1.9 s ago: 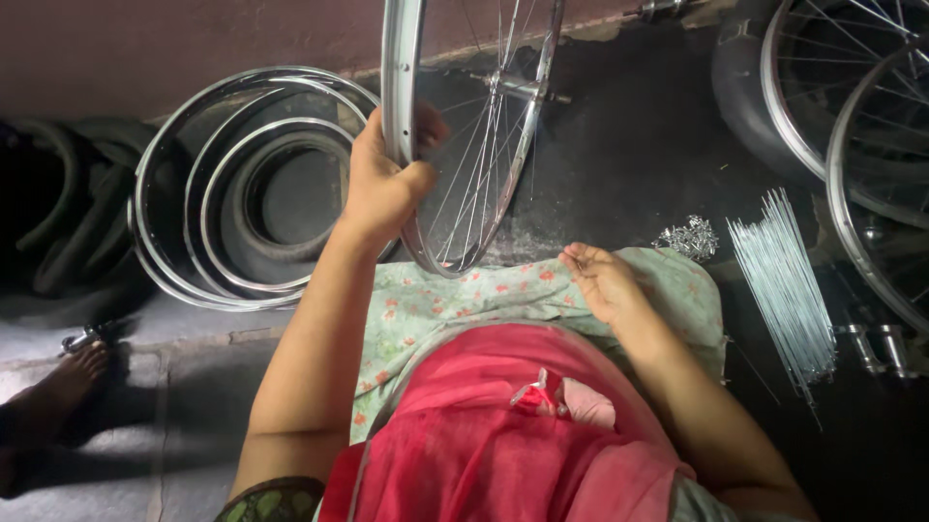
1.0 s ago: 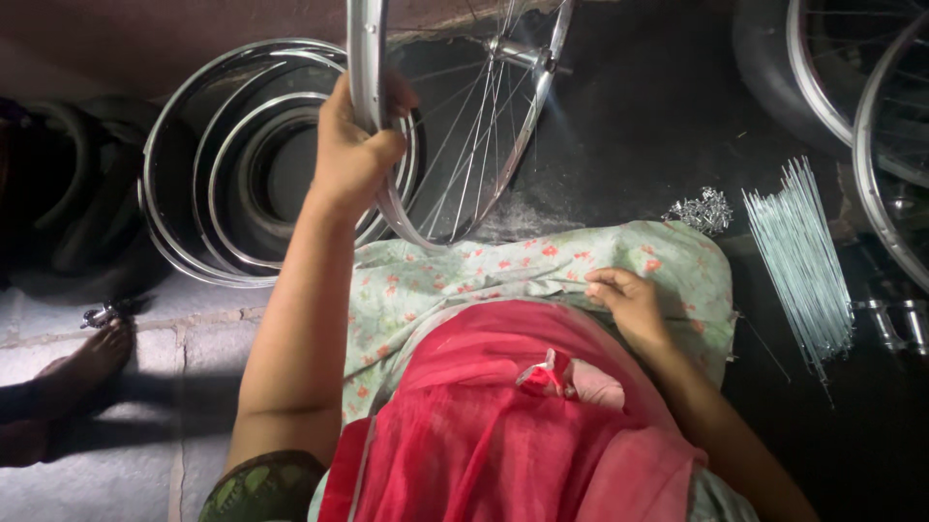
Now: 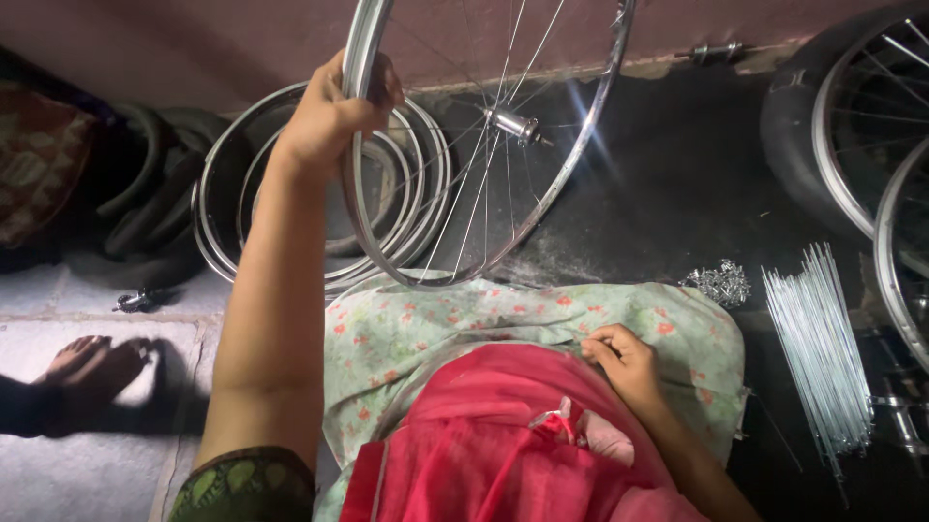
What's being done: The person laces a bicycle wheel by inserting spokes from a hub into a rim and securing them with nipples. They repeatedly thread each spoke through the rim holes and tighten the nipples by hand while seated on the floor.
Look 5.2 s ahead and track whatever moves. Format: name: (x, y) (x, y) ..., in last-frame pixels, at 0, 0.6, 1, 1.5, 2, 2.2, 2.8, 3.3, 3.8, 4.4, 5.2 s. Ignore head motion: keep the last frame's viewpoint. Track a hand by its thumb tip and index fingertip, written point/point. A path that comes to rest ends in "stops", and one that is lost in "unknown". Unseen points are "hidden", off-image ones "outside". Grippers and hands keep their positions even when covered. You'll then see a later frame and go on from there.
partly laced silver bicycle wheel: (491, 119) (563, 148) (589, 155) (582, 152) (575, 159) stops
small silver spoke nipple: hidden hidden hidden hidden (699, 313) (655, 264) (622, 213) (625, 222) (621, 216) (630, 224) (627, 223)
left hand: (379, 120)/(387, 83) (599, 201)/(594, 160) (610, 234)/(642, 220) (621, 229)/(631, 225) (613, 233)/(622, 227) (611, 229)/(622, 223) (616, 224)/(620, 222) (620, 221)/(628, 221) stops
right hand: (587, 343)/(588, 339) (555, 342)/(559, 335) (581, 361)/(580, 352) (579, 364)/(579, 358) (711, 306)/(712, 293) (671, 272)/(671, 256) (627, 232)/(625, 214) (630, 231)/(629, 222) (626, 231)/(621, 217) (643, 234)/(648, 226) (631, 226)/(633, 220)

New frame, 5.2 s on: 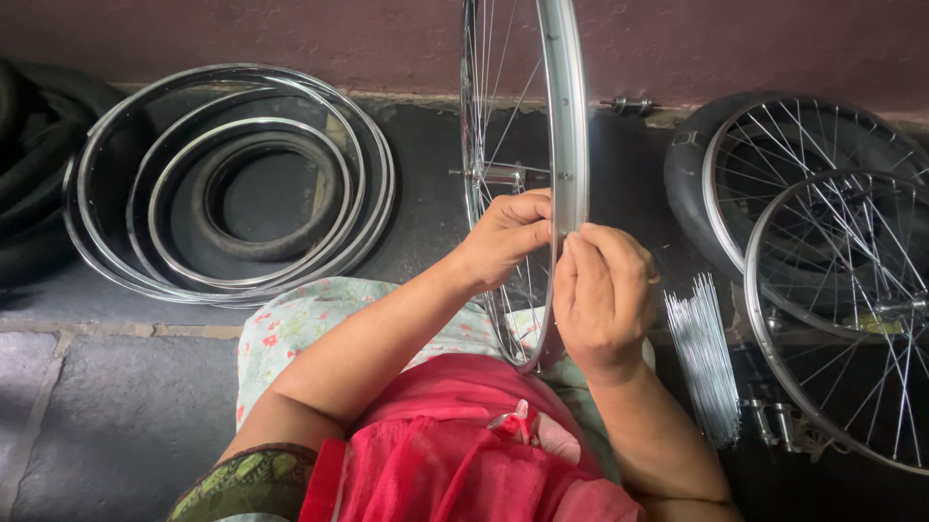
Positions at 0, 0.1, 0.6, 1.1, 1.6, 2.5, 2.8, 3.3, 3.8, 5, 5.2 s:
partly laced silver bicycle wheel: (523, 174) (522, 173) (518, 170) (517, 173) (513, 174) (508, 166) (511, 169) (509, 166) (507, 164) (508, 136) (471, 150)
small silver spoke nipple: (572, 233) (572, 232) (562, 232) (565, 239) (555, 249) (543, 245) (542, 249) (547, 250) (544, 250) hidden hidden
left hand: (558, 230)/(565, 235) (558, 229)/(564, 235) (552, 231)/(558, 225) (547, 235)/(564, 228) (547, 241)/(561, 239) (543, 236)/(554, 237) (548, 236)/(574, 240) (527, 200)/(527, 184) (530, 184)/(548, 188) (496, 158)/(529, 145) (448, 172)/(452, 124)
right hand: (574, 237)/(578, 231) (575, 237)/(578, 230) (564, 252)/(564, 233) (575, 269)/(565, 237) (530, 343)/(587, 316) (517, 336)/(554, 310) (516, 337)/(549, 312) (516, 335)/(543, 309) (513, 336)/(535, 310) (477, 321)/(500, 285) (412, 338)/(419, 295)

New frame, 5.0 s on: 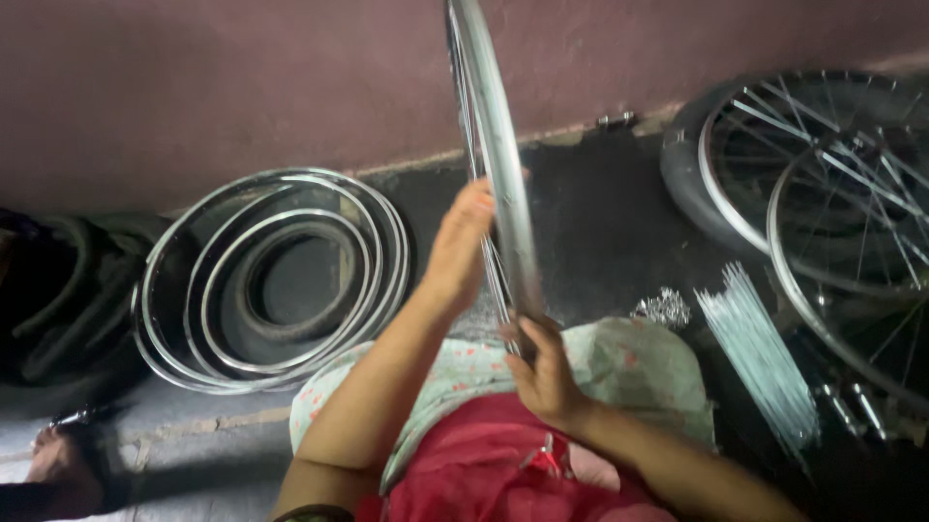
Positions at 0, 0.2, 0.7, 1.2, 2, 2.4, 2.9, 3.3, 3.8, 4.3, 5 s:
partly laced silver bicycle wheel: (491, 181) (459, 201) (455, 208) (415, 205) (389, 206) (397, 207) (394, 209) (395, 211) (413, 210) (454, 208) (448, 222)
thin steel spoke: hidden hidden hidden hidden (613, 253) (544, 257) (535, 254) (529, 249) (522, 225) (496, 209) (379, 226)
left hand: (480, 204)/(511, 185) (439, 227)/(435, 183) (387, 329)/(377, 288) (347, 311)/(319, 253) (280, 306)/(255, 241) (285, 315)/(260, 252) (287, 321)/(262, 256) (290, 324)/(265, 257) (305, 325)/(285, 259) (377, 309)/(357, 248) (348, 210)/(360, 209)
right hand: (504, 360)/(518, 321) (444, 390)/(439, 346) (702, 341)/(724, 316) (784, 390)/(796, 395) (626, 287)/(622, 272) (587, 258)/(561, 259) (574, 254)/(549, 257) (560, 250)/(543, 249) (542, 222)/(541, 225) (477, 214)/(489, 195) (478, 234)/(497, 209)

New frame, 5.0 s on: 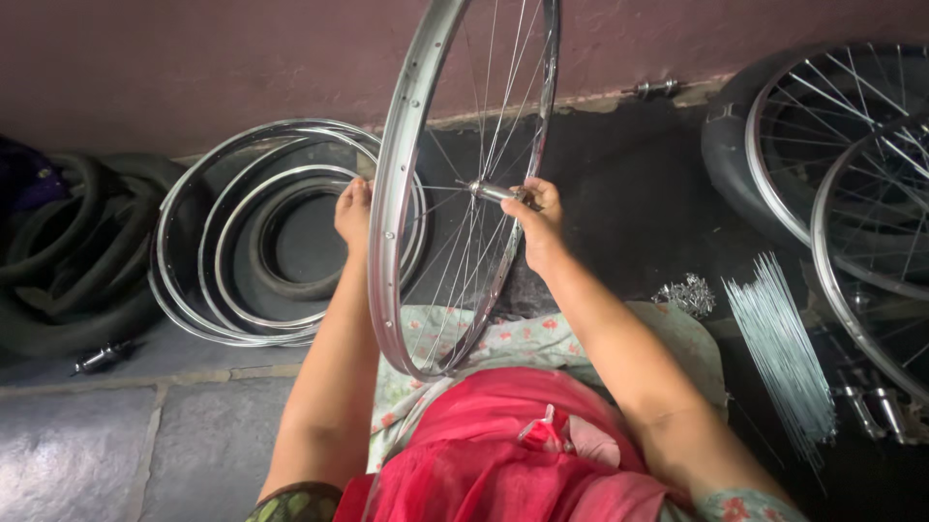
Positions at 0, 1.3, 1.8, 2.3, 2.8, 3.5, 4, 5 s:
partly laced silver bicycle wheel: (470, 186) (469, 175) (460, 180) (483, 180) (495, 179) (493, 173) (484, 165) (485, 165)
thin steel spoke: (399, 186) (422, 148) (419, 168) (405, 211) hidden hidden hidden hidden
left hand: (368, 167)/(380, 166) (422, 143)/(431, 131) (404, 147)/(418, 148) (376, 225)/(399, 223) (433, 317)/(432, 279) (422, 295)/(418, 243) (386, 267)/(388, 214) (465, 244)/(469, 180)
right hand: (500, 200)/(521, 175) (499, 203)/(507, 181) (495, 206)/(504, 185) (504, 206)/(512, 185) (516, 199)/(522, 179) (665, 300)/(678, 271) (677, 295)/(679, 285) (612, 339)/(609, 332)

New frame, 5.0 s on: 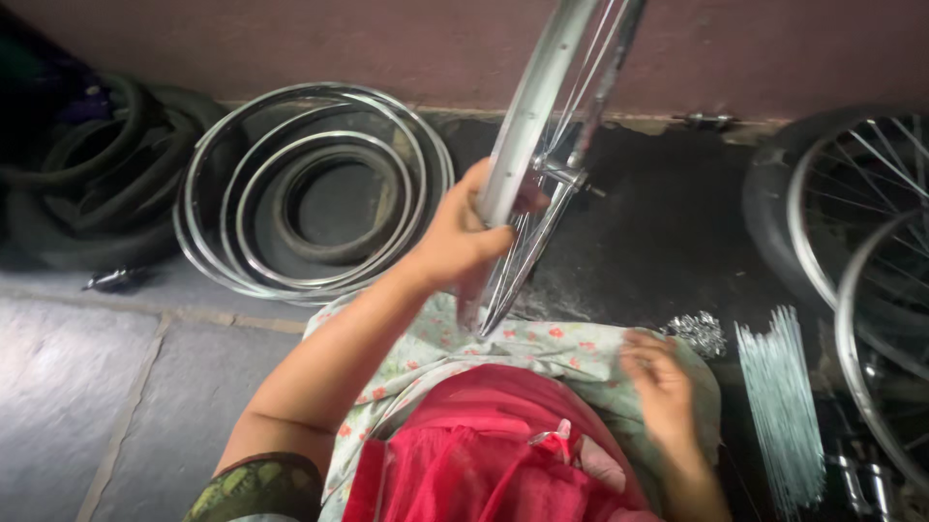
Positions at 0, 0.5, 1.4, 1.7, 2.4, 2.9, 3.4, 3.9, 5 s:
partly laced silver bicycle wheel: (546, 160) (592, 168) (607, 180) (608, 184) (606, 182) (606, 183) (607, 184) stops
small silver spoke nipple: hidden hidden hidden (671, 355) (656, 276) (651, 269) (645, 274) stops
left hand: (508, 237)/(526, 172) (631, 274)/(646, 233) (631, 278)/(636, 277) (633, 274)/(641, 274) (633, 269)/(643, 265) stops
right hand: (628, 362)/(627, 354) (560, 365)/(563, 359) (575, 410)/(575, 400) (670, 362)/(670, 350) (663, 285)/(670, 273) (651, 281)/(653, 269) stops

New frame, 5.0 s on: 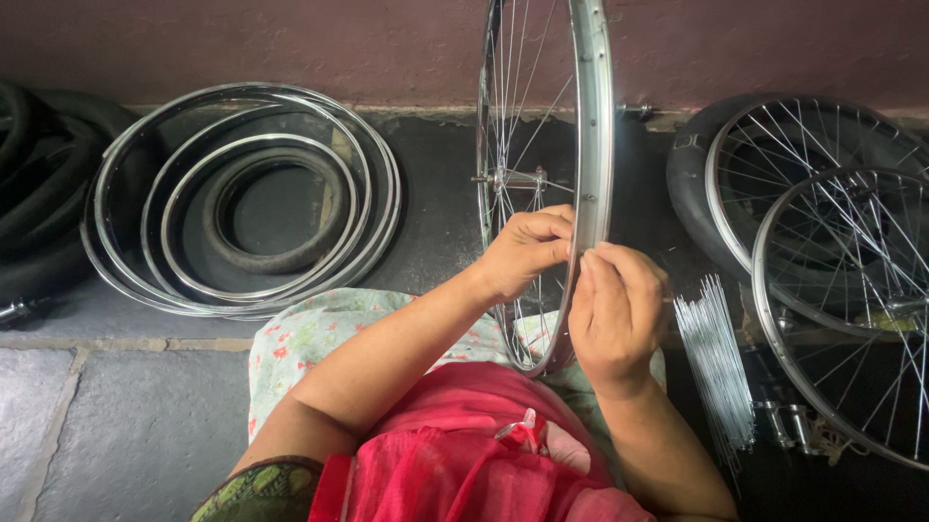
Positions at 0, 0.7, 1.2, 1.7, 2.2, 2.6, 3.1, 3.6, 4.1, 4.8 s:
small silver spoke nipple: (585, 254) (582, 270) (591, 273) (586, 271) (584, 273) (582, 277) (576, 284) (574, 289) (571, 294) (566, 305)
left hand: (576, 250)/(584, 247) (572, 276)/(588, 268) (580, 320)/(594, 264) (585, 303)/(591, 254) (581, 312)/(589, 261) (579, 317)/(584, 262) (572, 321)/(579, 267) (577, 325)/(574, 274) (576, 328)/(574, 278) (543, 325)/(564, 285)
right hand: (587, 255)/(592, 250) (587, 293)/(582, 279) (594, 292)/(594, 276) (590, 288)/(586, 274) (586, 289)/(582, 278) (577, 289)/(584, 281) (576, 301)/(579, 289) (573, 299)/(579, 292) (573, 305)/(574, 298) (560, 337)/(593, 313)

